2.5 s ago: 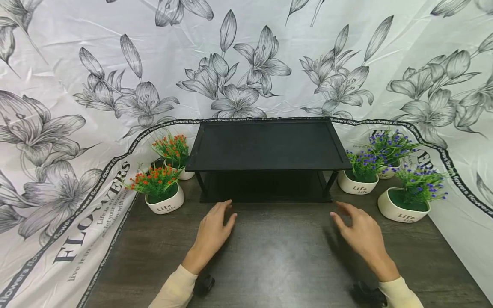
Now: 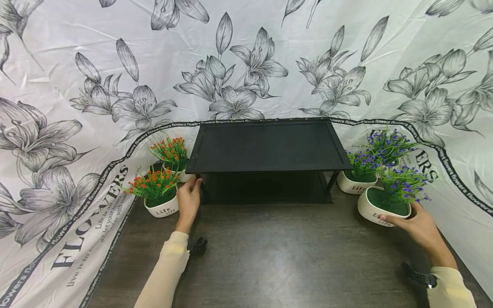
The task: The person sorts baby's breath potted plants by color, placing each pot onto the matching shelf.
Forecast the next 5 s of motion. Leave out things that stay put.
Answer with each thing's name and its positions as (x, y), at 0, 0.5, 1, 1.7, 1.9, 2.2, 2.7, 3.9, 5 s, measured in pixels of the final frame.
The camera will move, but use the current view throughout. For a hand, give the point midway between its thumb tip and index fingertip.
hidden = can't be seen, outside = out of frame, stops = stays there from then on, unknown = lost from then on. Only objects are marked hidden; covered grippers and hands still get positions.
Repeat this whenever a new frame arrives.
purple flowers in white pot: (387, 199) (350, 192) (328, 192) (297, 199) (289, 199) (274, 201) (250, 205) (230, 201) (225, 188)
right hand: (392, 208) (351, 201) (330, 203) (301, 208) (292, 211) (276, 210) (252, 211) (233, 205) (226, 188)

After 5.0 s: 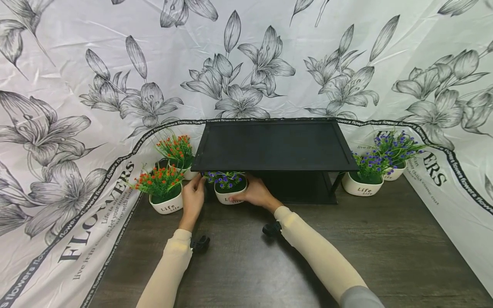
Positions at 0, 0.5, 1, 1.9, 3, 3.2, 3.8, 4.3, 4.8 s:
right hand: (231, 187) (226, 180) (226, 182) (249, 178) (326, 186) (346, 187) (384, 184) (376, 182) (365, 187)

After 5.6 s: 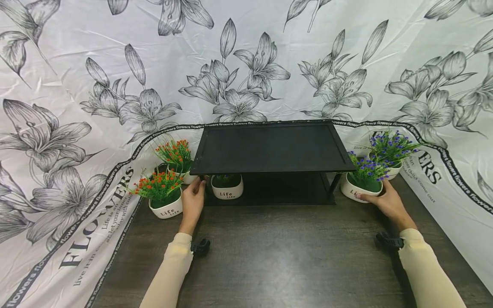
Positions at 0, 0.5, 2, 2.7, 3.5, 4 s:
purple flowers in white pot: (364, 180) (368, 180) (358, 190) (331, 199) (296, 201) (278, 197)
right hand: (365, 185) (371, 186) (359, 202) (334, 212) (301, 208) (282, 206)

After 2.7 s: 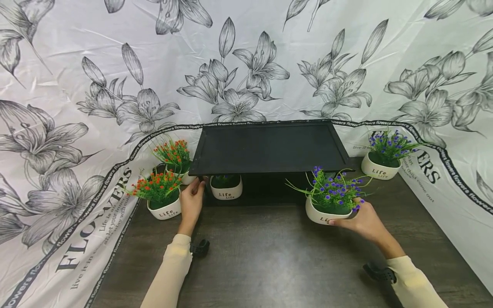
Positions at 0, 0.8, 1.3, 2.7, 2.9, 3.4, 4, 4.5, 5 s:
purple flowers in white pot: (331, 199) (296, 202) (278, 198) (267, 185) stops
right hand: (334, 212) (301, 209) (282, 207) (268, 184) (268, 183) (267, 184) (281, 180) (311, 185) (353, 180)

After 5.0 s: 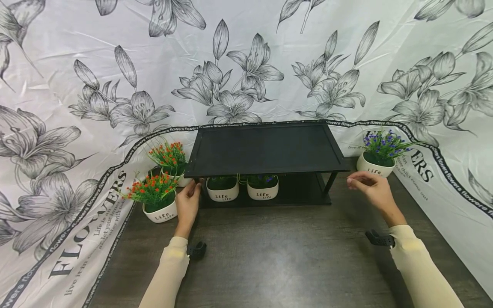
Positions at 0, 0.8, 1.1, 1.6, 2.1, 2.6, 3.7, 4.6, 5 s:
right hand: (348, 180) (387, 165) (395, 161) (393, 163) (390, 166) (378, 169) (377, 165) (378, 166) (379, 170)

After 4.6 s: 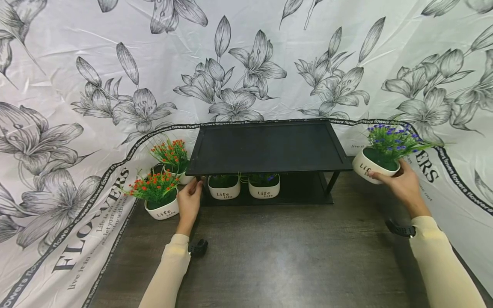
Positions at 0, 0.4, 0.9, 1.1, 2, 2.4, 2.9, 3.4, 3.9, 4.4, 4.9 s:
purple flowers in white pot: (381, 157) (383, 160) (382, 169) (381, 172) (368, 184) (354, 191) (334, 194) (322, 193) (313, 190) (307, 186) (303, 183)
right hand: (381, 165) (382, 170) (384, 186) (384, 190) (370, 197) (355, 200) (339, 199) (331, 198) (317, 194) (311, 185) (308, 183)

